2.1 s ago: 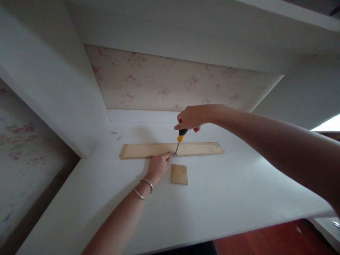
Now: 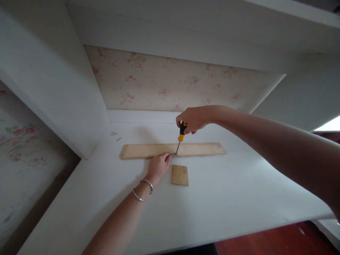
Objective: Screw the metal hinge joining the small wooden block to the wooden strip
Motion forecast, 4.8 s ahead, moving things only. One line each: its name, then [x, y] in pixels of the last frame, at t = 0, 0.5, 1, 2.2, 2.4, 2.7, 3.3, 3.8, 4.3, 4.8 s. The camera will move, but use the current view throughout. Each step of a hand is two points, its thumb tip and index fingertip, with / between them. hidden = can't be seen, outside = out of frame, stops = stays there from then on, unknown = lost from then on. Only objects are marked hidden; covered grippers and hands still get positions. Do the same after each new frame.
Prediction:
right hand: [182, 135]/[182, 129] [180, 135]/[178, 128] [182, 134]/[181, 128] [181, 133]/[184, 127] [182, 132]/[180, 126] [183, 132]/[179, 126] [185, 129]/[180, 126] [187, 128]/[179, 125] [184, 129]/[181, 125] [180, 129]/[186, 124]

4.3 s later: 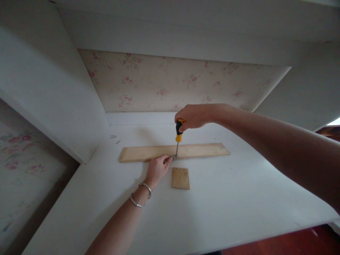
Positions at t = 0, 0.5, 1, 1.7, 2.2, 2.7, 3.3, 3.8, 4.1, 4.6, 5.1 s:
yellow and black screwdriver: [179, 137] [179, 137] [179, 137] [179, 135] [180, 136] [181, 133] [180, 130] [201, 138] [205, 149] [200, 158] [195, 168]
small metal screw: [118, 142] [118, 142] [118, 142] [118, 142] [118, 142] [118, 142] [118, 142] [118, 142] [118, 142] [130, 132] [165, 140]
left hand: [171, 159]/[171, 157] [171, 159]/[171, 157] [171, 159]/[171, 156] [171, 159]/[171, 156] [164, 156]/[162, 147] [160, 159]/[160, 145] [161, 160]/[160, 145] [115, 142]/[115, 144] [119, 144]/[116, 146] [131, 134]/[130, 136] [169, 143]/[169, 143]
right hand: [182, 131]/[179, 126] [177, 131]/[184, 126] [174, 131]/[184, 124] [175, 126]/[183, 122] [179, 129]/[178, 124] [178, 127]/[181, 124] [177, 121]/[177, 117] [214, 134]/[214, 131] [213, 155]/[213, 150] [207, 169]/[202, 160] [199, 176]/[193, 172]

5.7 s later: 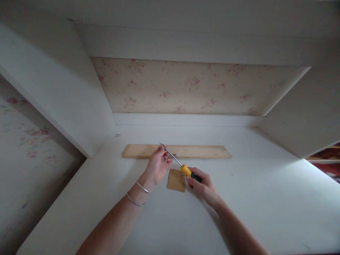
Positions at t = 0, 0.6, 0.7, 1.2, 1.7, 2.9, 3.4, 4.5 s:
yellow and black screwdriver: [186, 170] [190, 167] [191, 165] [207, 163] [210, 164] [207, 161] stops
small wooden block: [176, 180] [176, 180] [176, 180] [176, 180] [176, 180] [170, 180] [168, 169] [168, 172]
small metal screw: [161, 145] [168, 138] [170, 139] [170, 160] [170, 158] hidden hidden hidden
left hand: [165, 146]/[165, 147] [166, 149]/[167, 150] [166, 154]/[166, 156] [167, 166]/[167, 162] [167, 161]/[168, 159] [167, 175]/[165, 172] [166, 167]/[166, 164] [166, 167]/[168, 158]
right hand: [188, 177]/[184, 171] [191, 175]/[189, 167] [194, 174]/[192, 164] [223, 161]/[219, 161] [224, 160]/[223, 162] [221, 158]/[220, 160] stops

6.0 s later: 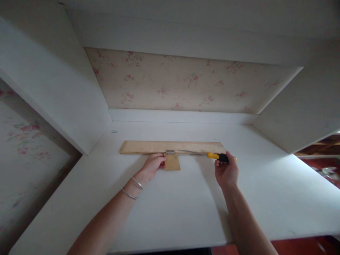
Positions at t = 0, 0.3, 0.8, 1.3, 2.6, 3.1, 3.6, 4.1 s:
yellow and black screwdriver: [212, 155] [210, 147] [192, 139] [187, 136] [189, 135] [189, 135] [186, 136] [175, 135]
small metal screw: [177, 149] [176, 148] [168, 149] [168, 148] [168, 147] [168, 148] [167, 147] hidden
right hand: [226, 153]/[225, 155] [228, 142]/[225, 144] [202, 128]/[203, 129] [193, 123]/[195, 124] [198, 122]/[199, 125] [197, 123]/[198, 125] [190, 126]/[193, 126] [173, 129]/[175, 126]

